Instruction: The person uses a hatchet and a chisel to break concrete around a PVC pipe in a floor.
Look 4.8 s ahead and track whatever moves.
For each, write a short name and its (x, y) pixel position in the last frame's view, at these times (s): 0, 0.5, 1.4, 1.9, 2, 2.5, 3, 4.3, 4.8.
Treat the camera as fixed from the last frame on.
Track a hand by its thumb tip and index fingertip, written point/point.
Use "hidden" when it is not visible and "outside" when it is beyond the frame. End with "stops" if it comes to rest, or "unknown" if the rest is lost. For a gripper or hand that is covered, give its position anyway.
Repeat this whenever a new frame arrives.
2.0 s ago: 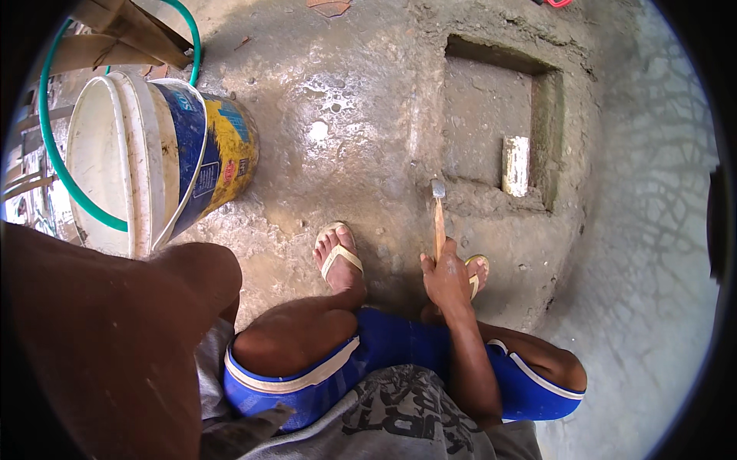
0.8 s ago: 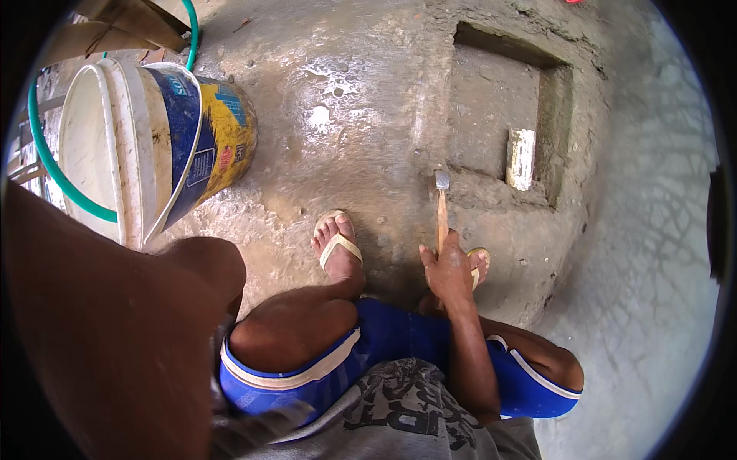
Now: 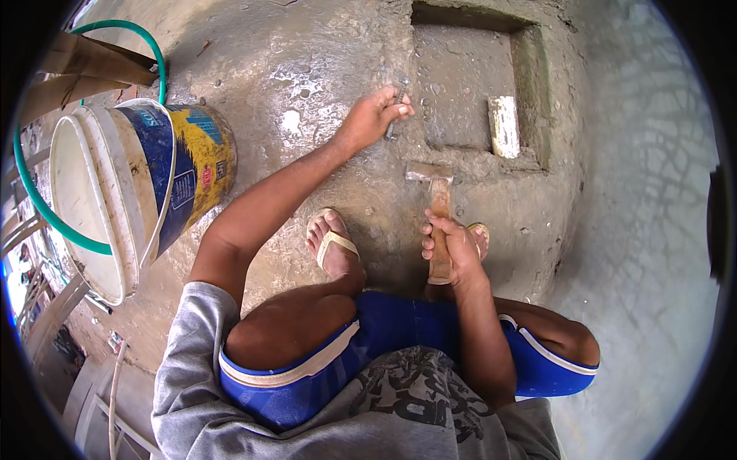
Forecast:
wooden-handled hatchet: (440, 207) (493, 165) (579, 147) (537, 151) (531, 150) (499, 148) (612, 183) (650, 165) (535, 131)
steel rod chisel: (395, 113) (422, 126) (423, 123) (402, 105) (412, 101) (428, 108) (425, 111) stops
left hand: (405, 107)/(407, 104) (423, 131)/(427, 123) (419, 132)/(418, 130) (410, 103)/(409, 103) (415, 109)/(411, 108) (426, 116)/(419, 112) stops
right hand: (434, 213)/(427, 216) (473, 184)/(474, 177) (534, 161)/(551, 154) (497, 174)/(510, 162) (491, 176)/(505, 162) (476, 168)/(481, 170) (568, 160)/(579, 163) (620, 138)/(619, 139) (506, 145)/(506, 143)

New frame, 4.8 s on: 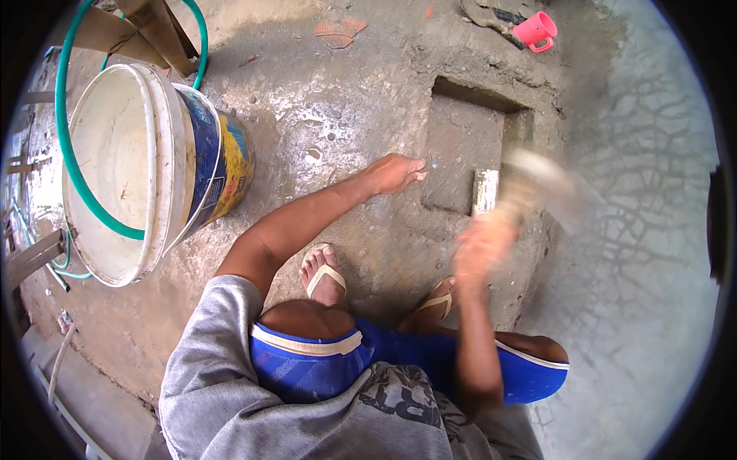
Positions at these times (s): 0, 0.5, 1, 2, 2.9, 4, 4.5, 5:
wooden-handled hatchet: (515, 204) (444, 189) (442, 186) (464, 195) (479, 185) (563, 175) (567, 190) (461, 181)
steel rod chisel: (421, 170) (415, 165) (414, 165) (399, 151) (417, 156) (417, 155) (418, 158) (429, 162)
left hand: (425, 176)/(416, 173) (417, 178)/(409, 175) (415, 168)/(406, 166) (406, 153)/(404, 146) (420, 157)/(417, 158) (414, 162)/(411, 159) (417, 165)/(414, 164) (428, 168)/(425, 167)
right hand: (492, 212)/(491, 210) (441, 217)/(448, 217) (434, 208)/(439, 211) (448, 207)/(445, 214) (461, 204)/(460, 210) (530, 170)/(535, 169) (526, 176)/(526, 175) (453, 201)/(466, 200)

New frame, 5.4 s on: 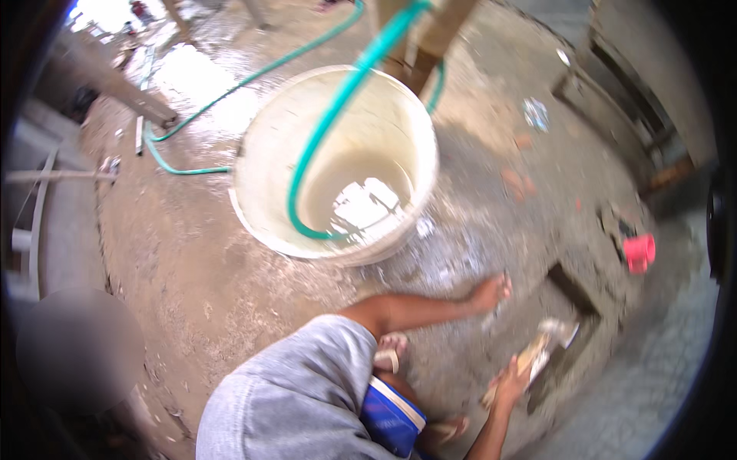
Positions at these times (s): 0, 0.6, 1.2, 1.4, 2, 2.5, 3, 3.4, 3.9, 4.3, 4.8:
wooden-handled hatchet: (530, 354) (532, 373) (487, 397) (482, 401) (554, 365) (481, 404) (486, 393) (515, 396) (594, 406) (550, 372) (539, 369)
steel rod chisel: (502, 292) (462, 334) (422, 350) (419, 357) (390, 378) (498, 320) (482, 331) (483, 343) (491, 348) stops
left hand: (505, 290)/(505, 289) (465, 341)/(462, 339) (414, 358)/(421, 353) (411, 367)/(419, 363) (385, 382)/(393, 378) (499, 323)/(500, 321) (481, 338)/(479, 337) (477, 348)/(480, 345) (480, 351)/(485, 347) (483, 350)/(489, 346) (484, 351)/(491, 346)
right hand: (511, 358)/(516, 358) (523, 395)/(534, 388) (494, 412)/(501, 409) (487, 417)/(493, 414) (544, 372)/(548, 374) (468, 416)/(469, 417) (474, 406)/(478, 409) (500, 404)/(510, 400) (551, 404)/(557, 391) (530, 390)/(533, 386) (523, 389)/(525, 389)

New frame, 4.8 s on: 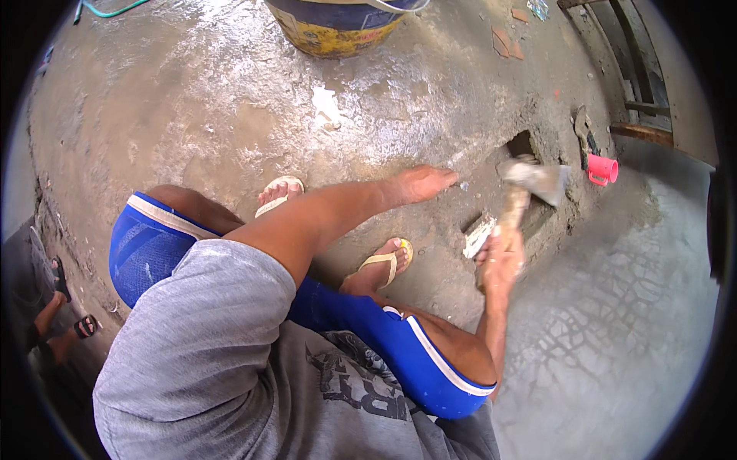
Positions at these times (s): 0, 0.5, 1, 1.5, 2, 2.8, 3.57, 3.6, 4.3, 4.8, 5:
wooden-handled hatchet: (514, 212) (518, 216) (538, 215) (549, 232) (551, 262) (423, 269) (428, 263) (430, 263) (478, 210) (573, 248) (527, 231)
steel rod chisel: (457, 184) (456, 183) (447, 178) (449, 178) (449, 180) (420, 173) (452, 157) (454, 158) (457, 168) (458, 140) (453, 152)
left hand: (446, 183)/(452, 181) (442, 185)/(450, 181) (440, 182)/(445, 177) (444, 182)/(445, 177) (439, 184)/(445, 179) (435, 180)/(438, 176) (454, 168)/(447, 160) (453, 168)/(447, 161) (456, 175)/(453, 170) (460, 151)/(458, 147) (457, 160)/(455, 155)
right hand: (497, 229)/(496, 232) (502, 234)/(499, 233) (520, 229)/(518, 225) (522, 237)/(520, 231) (498, 227)/(498, 225) (409, 276)/(403, 281) (415, 272)/(412, 278) (417, 272)/(414, 278) (468, 230)/(474, 232) (552, 242)/(550, 235) (508, 236)/(503, 236)

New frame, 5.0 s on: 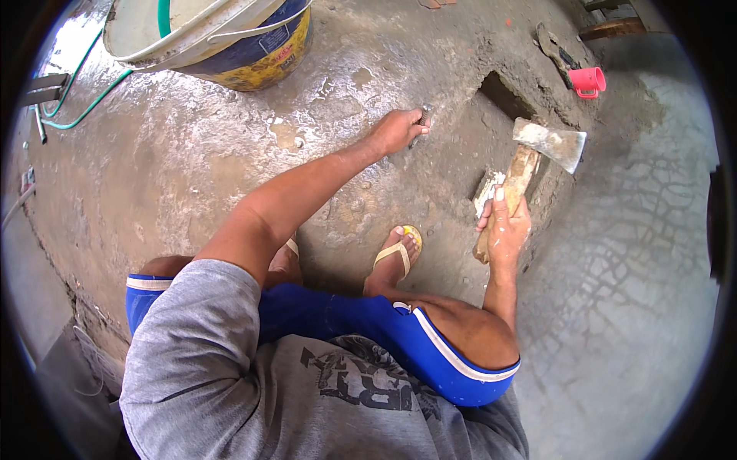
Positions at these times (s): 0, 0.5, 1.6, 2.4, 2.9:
wooden-handled hatchet: (518, 177) (471, 180) (494, 167) (477, 175) (466, 220)
steel rod chisel: (419, 124) (445, 139) (445, 141) (446, 145) (434, 129)
left hand: (426, 130)/(423, 126) (443, 148)/(437, 140) (437, 142)/(431, 137) (440, 151)/(441, 147) (441, 142)/(439, 137)
right hand: (498, 190)/(495, 191) (458, 197)/(461, 203) (483, 187)/(483, 190) (465, 192)/(471, 188) (454, 229)/(452, 235)

